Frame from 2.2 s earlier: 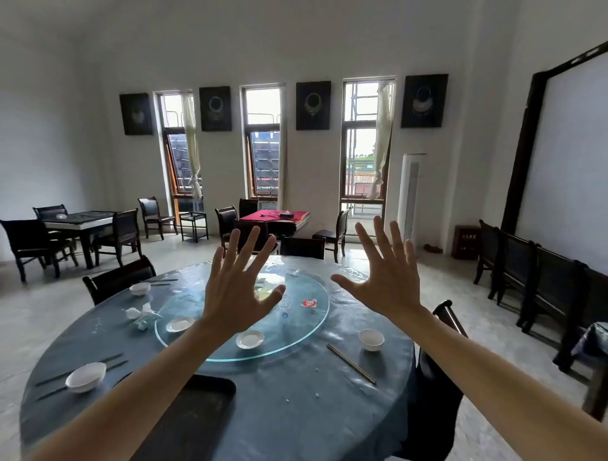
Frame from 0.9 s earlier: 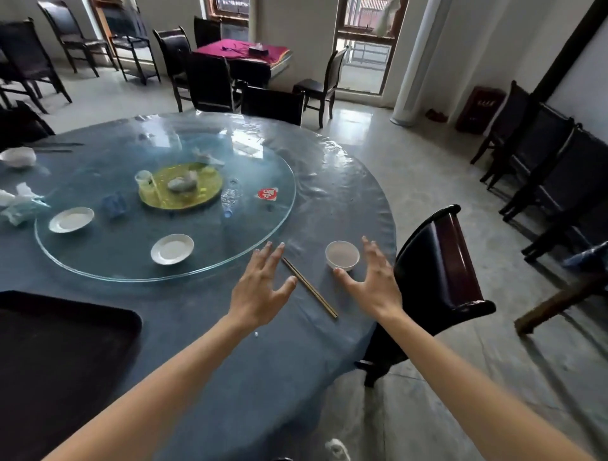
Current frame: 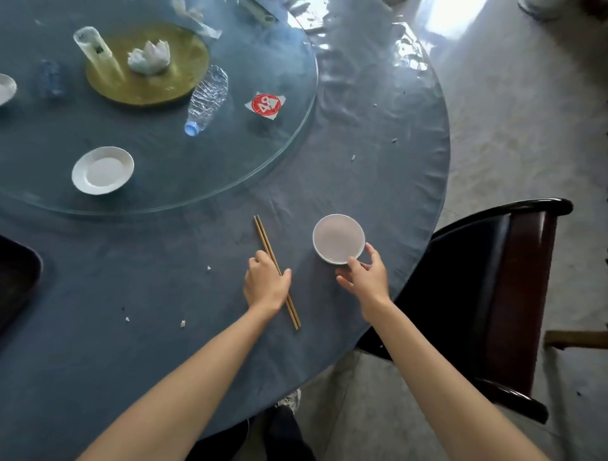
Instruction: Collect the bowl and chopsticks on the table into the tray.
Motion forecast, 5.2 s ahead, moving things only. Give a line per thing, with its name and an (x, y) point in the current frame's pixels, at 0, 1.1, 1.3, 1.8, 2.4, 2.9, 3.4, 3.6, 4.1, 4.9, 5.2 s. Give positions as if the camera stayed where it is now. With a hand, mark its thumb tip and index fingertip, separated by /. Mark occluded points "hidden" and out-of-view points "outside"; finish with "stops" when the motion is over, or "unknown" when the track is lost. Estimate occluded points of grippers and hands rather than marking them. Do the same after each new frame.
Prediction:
white bowl: (338, 239) (215, 310) (114, 374) outside outside outside outside outside outside outside outside
wooden chopsticks: (276, 272) (111, 329) outside outside outside outside outside outside outside outside outside
left hand: (289, 269)/(268, 264) (108, 343)/(112, 372) outside outside outside outside outside outside outside outside outside
right hand: (351, 260)/(365, 245) (228, 344)/(239, 305) (120, 427)/(135, 373) outside outside outside outside outside outside outside outside

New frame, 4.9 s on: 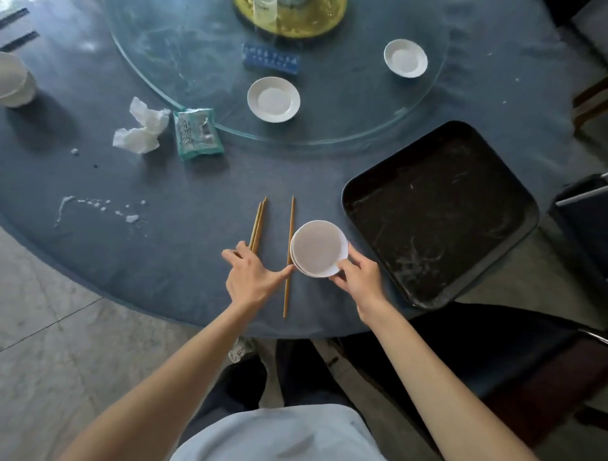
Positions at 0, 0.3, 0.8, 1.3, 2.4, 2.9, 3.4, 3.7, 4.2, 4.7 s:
white bowl: (319, 248) (319, 248) (319, 248) (317, 243) (62, 212) outside outside outside outside outside
white bowl: (313, 254) hidden hidden hidden (84, 218) outside outside hidden hidden hidden
wooden chopsticks: (256, 233) (269, 228) (272, 230) (247, 245) outside outside outside outside outside outside
wooden chopsticks: (16, 29) (16, 29) (16, 29) (16, 29) (16, 29) (16, 29) (16, 29) (16, 29) outside hidden
left hand: (296, 265)/(247, 251) (301, 261)/(260, 249) (265, 264)/(257, 259) (249, 263)/(253, 261) outside outside outside outside outside outside
right hand: (337, 261)/(340, 241) (337, 261)/(342, 239) (333, 261)/(336, 237) (334, 259)/(332, 231) (93, 234)/(94, 204) outside/(7, 117) outside outside/(9, 65) outside/(12, 70) outside/(14, 79)

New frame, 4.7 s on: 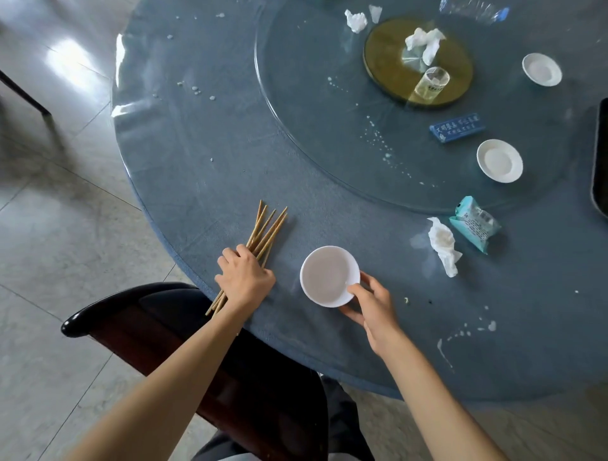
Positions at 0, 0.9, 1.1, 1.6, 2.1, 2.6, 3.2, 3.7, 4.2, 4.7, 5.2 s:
white bowl: (330, 276) (336, 280) (361, 292) (554, 375) outside outside outside stops
wooden chopsticks: (258, 245) (279, 234) (306, 243) (534, 332) outside outside outside outside outside outside outside
left hand: (263, 270)/(245, 259) (265, 258)/(264, 263) (294, 263)/(288, 277) (491, 324)/(486, 349) outside outside outside outside outside outside outside
right hand: (350, 287)/(350, 273) (350, 299)/(353, 275) (375, 313)/(376, 290) (558, 396)/(557, 366) outside outside outside outside outside outside outside

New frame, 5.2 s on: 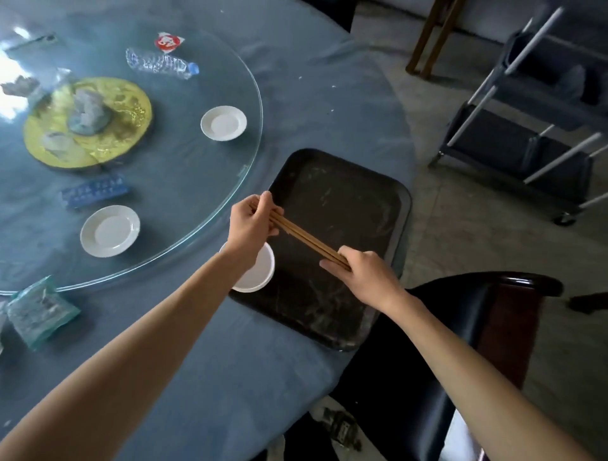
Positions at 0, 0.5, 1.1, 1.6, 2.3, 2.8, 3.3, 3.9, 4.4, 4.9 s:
wooden chopsticks: (309, 240) (314, 245) (309, 256) (298, 251) (305, 261) stops
small white plate: (110, 231) (110, 231) (110, 231) (110, 231) (113, 232) (121, 234) (120, 231) (122, 235) hidden hidden
small white plate: (223, 124) (223, 124) (223, 124) (223, 124) (223, 124) (216, 121) (137, 186) (117, 228) (118, 231) (161, 196)
left hand: (267, 194)/(276, 209) (301, 242)/(313, 233) (296, 253)/(305, 243) (280, 241)/(286, 230) (78, 223)/(82, 219) (89, 227)/(90, 220) (78, 229)/(87, 221) (88, 240)/(87, 230) (92, 239)/(91, 231) (125, 202)/(121, 192)
right hand: (321, 261)/(342, 270) (324, 258)/(334, 254) (326, 271)/(331, 253) (308, 264)/(318, 241) (231, 142)/(231, 148) (230, 133)/(240, 135) (164, 190)/(161, 190) (143, 223)/(146, 223) (143, 221)/(149, 223) (195, 187)/(196, 188)

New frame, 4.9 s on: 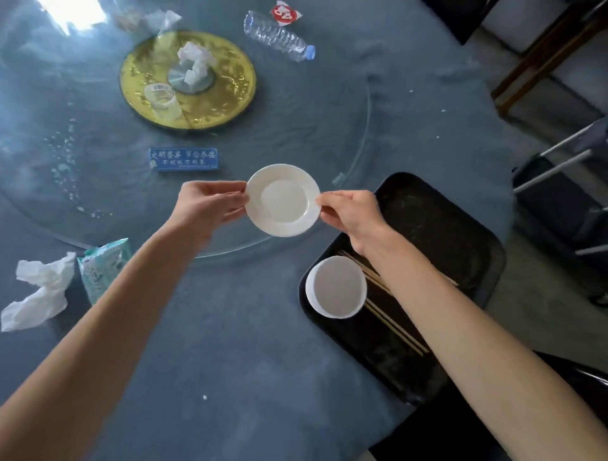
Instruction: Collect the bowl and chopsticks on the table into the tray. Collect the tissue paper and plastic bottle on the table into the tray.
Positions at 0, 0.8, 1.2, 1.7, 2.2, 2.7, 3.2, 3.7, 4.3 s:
wooden chopsticks: (385, 304) (385, 304) (385, 304) (385, 304) (385, 304) (381, 280) (390, 297) stops
small white plate: (282, 200) (390, 353) (382, 342) (381, 336) (386, 338) (386, 337) stops
crumpled white tissue: (40, 290) (40, 290) (40, 290) (40, 290) (40, 290) (40, 290) (40, 290) (40, 290) (49, 280)
left hand: (249, 198)/(250, 187) (366, 357)/(366, 348) (365, 345)/(364, 333) (362, 343)/(365, 334) (360, 341)/(363, 336) (358, 347)/(364, 334) (286, 336)/(272, 318) (45, 332)/(16, 294) (52, 293)/(57, 282)
right hand: (317, 198)/(317, 199) (419, 352)/(418, 347) (411, 340)/(409, 336) (413, 334)/(408, 326) (419, 267)/(425, 248) (413, 300)/(403, 286) (389, 255)/(382, 235) (158, 284)/(162, 249) (104, 277)/(111, 256)

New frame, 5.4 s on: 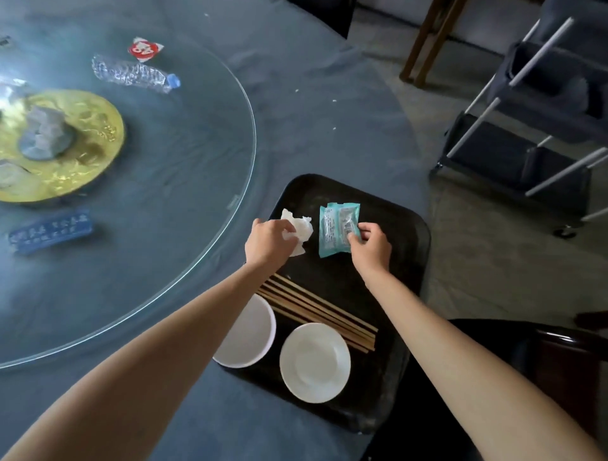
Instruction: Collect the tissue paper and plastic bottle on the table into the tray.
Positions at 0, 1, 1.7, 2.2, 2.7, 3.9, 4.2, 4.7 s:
teal wet-wipe packet: (339, 228) hidden hidden hidden hidden (338, 216) stops
crumpled white tissue: (45, 128) (45, 128) (35, 117) (62, 121) (63, 130) (84, 220) (254, 236) (328, 251)
small clear cup: (11, 177) (11, 177) (36, 140) (71, 130) (72, 138) (93, 238) (264, 260) (338, 262)
crumpled white tissue: outside outside outside outside hidden outside (74, 233) (293, 201)
translucent wrapper scrap: (9, 88) (9, 88) (9, 88) (9, 88) (23, 77) (6, 193) (141, 213) (321, 186)
left hand: (295, 236)/(295, 229) outside outside outside (12, 102)/outside outside (92, 237)/(91, 230) (302, 201)/(301, 195)
right hand: (353, 234)/(359, 227) (41, 196)/(50, 165) (4, 137)/(13, 132) (43, 128)/(49, 118) (48, 135)/(52, 130) (44, 227)/(50, 211) (227, 253)/(242, 232) (327, 258)/(337, 244)

